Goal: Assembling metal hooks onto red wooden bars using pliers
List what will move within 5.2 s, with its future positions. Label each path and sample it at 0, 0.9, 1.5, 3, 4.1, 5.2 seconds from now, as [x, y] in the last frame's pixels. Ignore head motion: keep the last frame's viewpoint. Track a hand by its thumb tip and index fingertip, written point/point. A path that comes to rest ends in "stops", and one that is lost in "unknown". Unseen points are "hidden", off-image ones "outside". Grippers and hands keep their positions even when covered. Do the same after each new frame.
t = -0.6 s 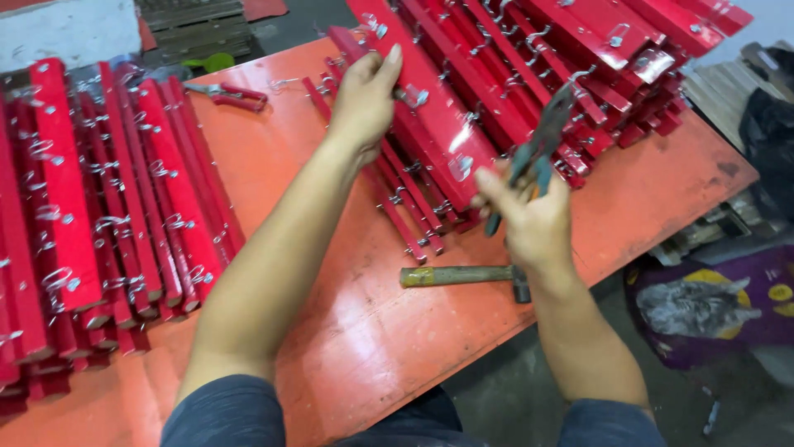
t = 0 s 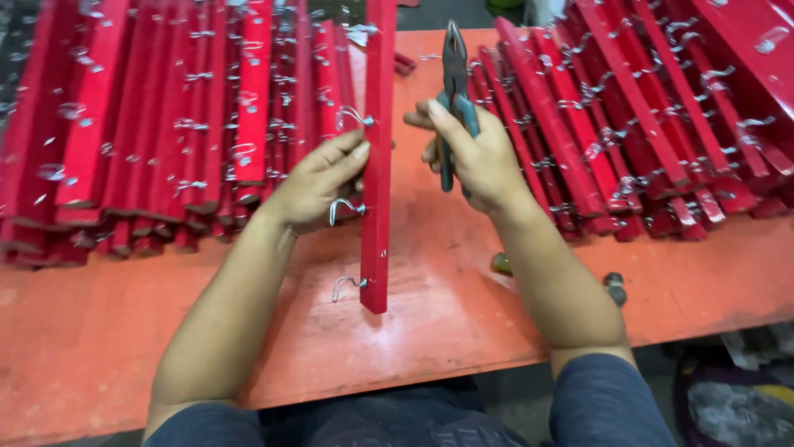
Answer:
red wooden bar with metal hooks: [377, 134] [321, 117] [293, 186] [223, 233] [241, 234] [252, 230]
pliers with teal handles: [455, 97] [349, 88] [307, 143] [276, 167] [286, 121] [277, 170]
left hand: [373, 146]/[383, 156] [182, 71]/[206, 61] [178, 73]/[174, 47] [86, 61]/[151, 98] [164, 89]/[186, 98] [107, 58]/[180, 79]
right hand: [432, 106]/[423, 107] [321, 128]/[347, 140] [290, 186]/[305, 181] [285, 195]/[289, 186] [294, 117]/[313, 142] [279, 167]/[275, 195]

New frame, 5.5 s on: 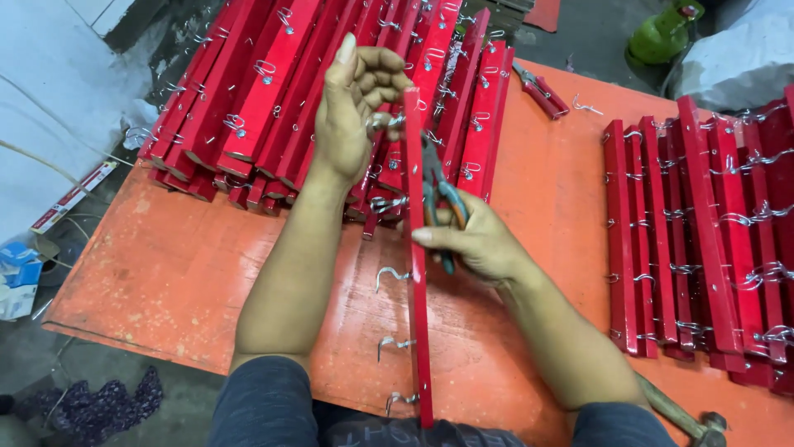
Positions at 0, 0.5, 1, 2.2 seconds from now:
red wooden bar with metal hooks: [418, 246] [444, 219] [438, 226] [443, 246]
pliers with teal handles: [438, 192] [473, 175] [466, 180] [514, 228]
left hand: [342, 46]/[400, 67] [415, 99]/[456, 100] [422, 107]/[455, 117] [479, 193]/[488, 130]
right hand: [416, 238]/[416, 203] [441, 207]/[450, 179] [436, 216]/[445, 187] [525, 233]/[514, 251]

